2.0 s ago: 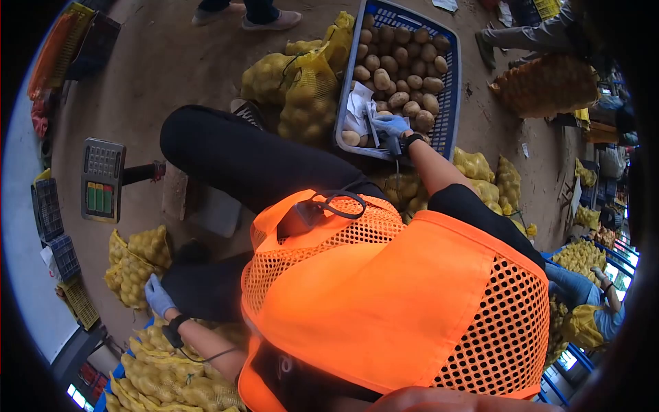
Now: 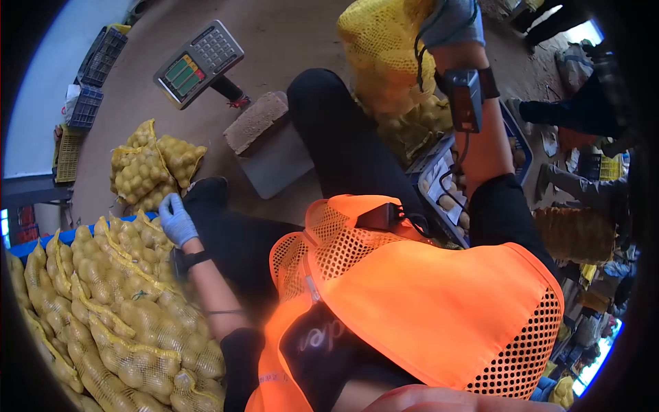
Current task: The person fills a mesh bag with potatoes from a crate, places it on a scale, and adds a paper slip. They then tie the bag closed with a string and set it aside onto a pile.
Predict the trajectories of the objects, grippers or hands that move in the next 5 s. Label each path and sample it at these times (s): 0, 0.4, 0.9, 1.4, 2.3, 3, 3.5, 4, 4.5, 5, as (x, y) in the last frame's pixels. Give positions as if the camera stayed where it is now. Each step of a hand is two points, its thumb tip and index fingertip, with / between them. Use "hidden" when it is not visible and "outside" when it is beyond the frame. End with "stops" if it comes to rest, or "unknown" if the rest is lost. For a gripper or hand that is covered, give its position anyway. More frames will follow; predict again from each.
yellow mesh bag of potatoes: (389, 57) (250, 28) (269, 145) (265, 148) (263, 142) (241, 143) (255, 144) stops
left hand: (176, 192)/(173, 194) (245, 131)/(265, 122) (242, 172)/(256, 147) (238, 167)/(255, 147) (228, 153)/(217, 148) (226, 126)/(220, 118) (166, 189)/(160, 190) (183, 174)/(175, 178) (191, 172)/(181, 171) (183, 171)/(178, 174)
right hand: outside outside (232, 106)/(228, 109) (250, 147)/(243, 129) (256, 122)/(258, 120) (251, 100)/(261, 104) (460, 73)/(471, 76) (454, 140)/(472, 133) (451, 142)/(463, 134) (478, 134)/(468, 135)

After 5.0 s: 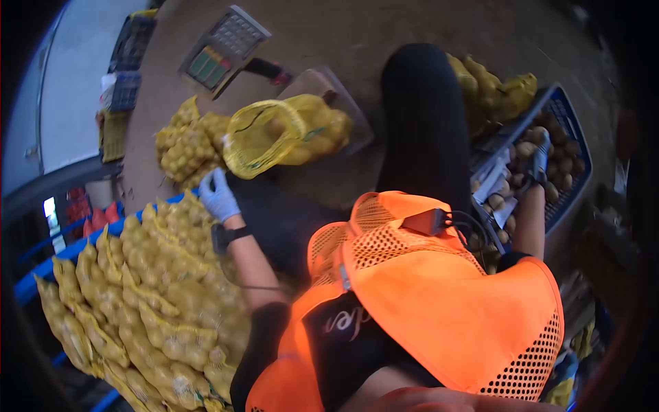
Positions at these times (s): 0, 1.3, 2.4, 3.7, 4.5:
handful of potatoes: (530, 142) (258, 141) hidden hidden hidden
handful of potatoes: hidden hidden (545, 149) (542, 120) (526, 147)
left hand: (218, 169)/(215, 171) (232, 145)/(236, 147) (210, 186)/(210, 192) (212, 173)/(208, 180) (208, 180)/(204, 187)
right hand: (538, 133)/(528, 132) (243, 126)/(258, 115) (539, 144)/(551, 146) (538, 124)/(555, 115) (514, 146)/(523, 136)

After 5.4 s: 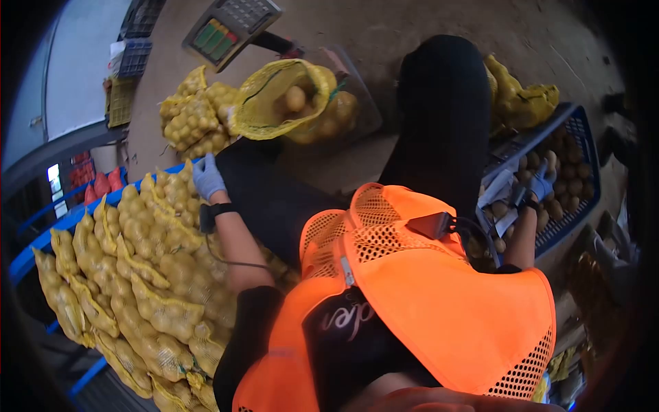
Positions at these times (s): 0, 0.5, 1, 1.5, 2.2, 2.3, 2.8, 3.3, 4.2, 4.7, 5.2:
yellow mesh bag of potatoes: (299, 103) (307, 100) (295, 116) (294, 111) (294, 100) stops
handful of potatoes: (546, 163) (556, 99) (295, 101) (308, 88) (308, 88) (308, 88) hidden hidden hidden hidden hidden
single potato: hidden (527, 147) (298, 124) (298, 121) (350, 63) (366, 56) (540, 153) hidden hidden hidden hidden
white paper slip: hidden hidden hidden hidden hidden hidden hidden (507, 176) (536, 146) (380, 135) (319, 151)
left hand: (208, 152)/(206, 159) (241, 104)/(231, 97) (230, 114)/(228, 113) (227, 112)/(227, 110) (192, 102)/(200, 100) (187, 107)/(193, 103) (221, 367)/(230, 377) (295, 384)/(317, 400) (385, 201)/(387, 168) (360, 166)/(358, 158) (332, 174)/(332, 162)
right hand: (542, 159)/(549, 160) (575, 121)/(530, 84) (261, 105)/(274, 112) (262, 133)/(287, 110) (344, 1)/(323, 34) (368, 9)/(349, 34) (538, 129)/(536, 128) (513, 173)/(521, 167) (561, 159)/(563, 153) (437, 128)/(440, 106) (329, 196)/(329, 162)

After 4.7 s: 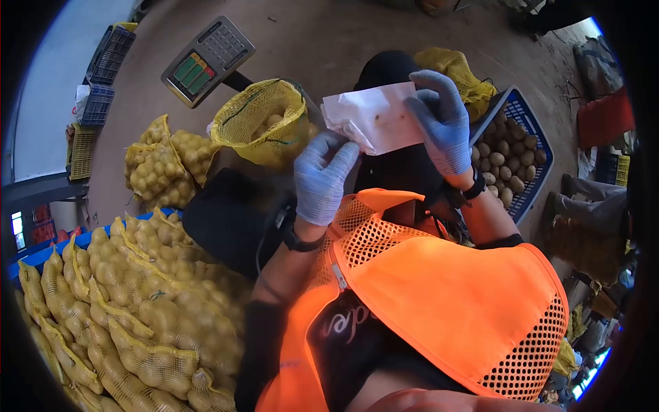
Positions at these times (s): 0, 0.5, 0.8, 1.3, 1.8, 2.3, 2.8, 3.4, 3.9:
yellow mesh bag of potatoes: (266, 126) (266, 126) (266, 126) (266, 126) (266, 126) (266, 126) (266, 126) (277, 130) (276, 136)
white paper slip: (371, 118) (329, 131) (324, 135) (320, 138) (313, 140) (299, 122) (248, 121) (263, 122) (259, 125)
pinkish paper slip: hidden hidden hidden hidden hidden (409, 103) (458, 170) hidden hidden
left hand: (357, 148)/(353, 144) (340, 151)/(337, 143) (331, 156)/(327, 147) (338, 160)/(331, 148) (335, 158)/(334, 146) (274, 152)/(280, 151) (276, 130)/(271, 128) (269, 130)/(266, 129) (269, 140)/(254, 128)
right hand: (412, 103)/(411, 89) (345, 163)/(340, 137) (343, 164)/(334, 137) (337, 160)/(331, 141) (343, 159)/(332, 143) (431, 106)/(431, 99) (464, 148)/(468, 139) (305, 133)/(306, 121) (327, 100)/(325, 96)

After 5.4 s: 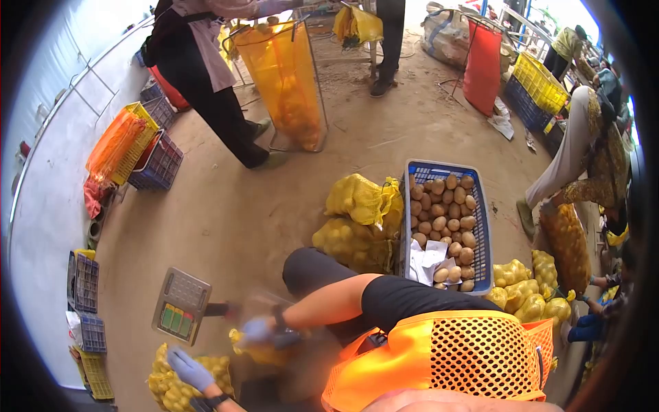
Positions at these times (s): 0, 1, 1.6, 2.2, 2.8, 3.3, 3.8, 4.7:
yellow mesh bag of potatoes: (263, 348) (260, 335) (269, 337) (272, 331) (260, 333) (268, 348) (266, 346) (278, 353)
left hand: (182, 353)/(181, 351) (294, 361)/(292, 360) (275, 312)/(271, 312) (186, 354)/(189, 352) (299, 377)/(295, 380) (236, 344)/(236, 346) (263, 373)/(269, 378) (262, 327)/(261, 325)
right hand: (242, 354)/(247, 351) (254, 354)/(252, 348) (271, 359)/(270, 357) (263, 359)/(258, 355) (233, 342)/(239, 353) (250, 345)/(253, 335) (238, 327)/(249, 330) (251, 320)/(257, 330)

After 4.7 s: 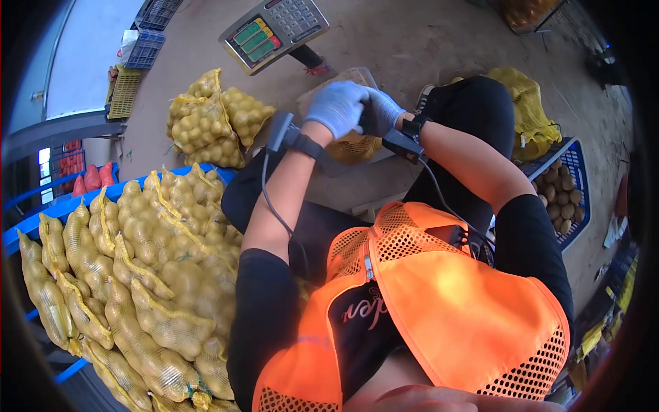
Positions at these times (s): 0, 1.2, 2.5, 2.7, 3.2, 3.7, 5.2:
yellow mesh bag of potatoes: (350, 144) (347, 126) (329, 135) (332, 139) (166, 160) (170, 128) (170, 128)
yellow mesh bag of potatoes: (527, 111) (527, 111) (527, 111) (527, 111) (527, 111) (527, 111) (408, 85)
left hand: (359, 104)/(359, 102) (347, 123)/(347, 123) (291, 138)/(323, 140) (314, 157)/(340, 150) (173, 179)/(186, 146) (225, 159)/(222, 148) (348, 123)/(371, 117)
right hand: (352, 89)/(349, 102) (337, 101)/(341, 89) (321, 100)/(329, 94) (306, 125)/(313, 116) (167, 285)/(135, 274) (416, 109)/(427, 86) outside/(450, 9)

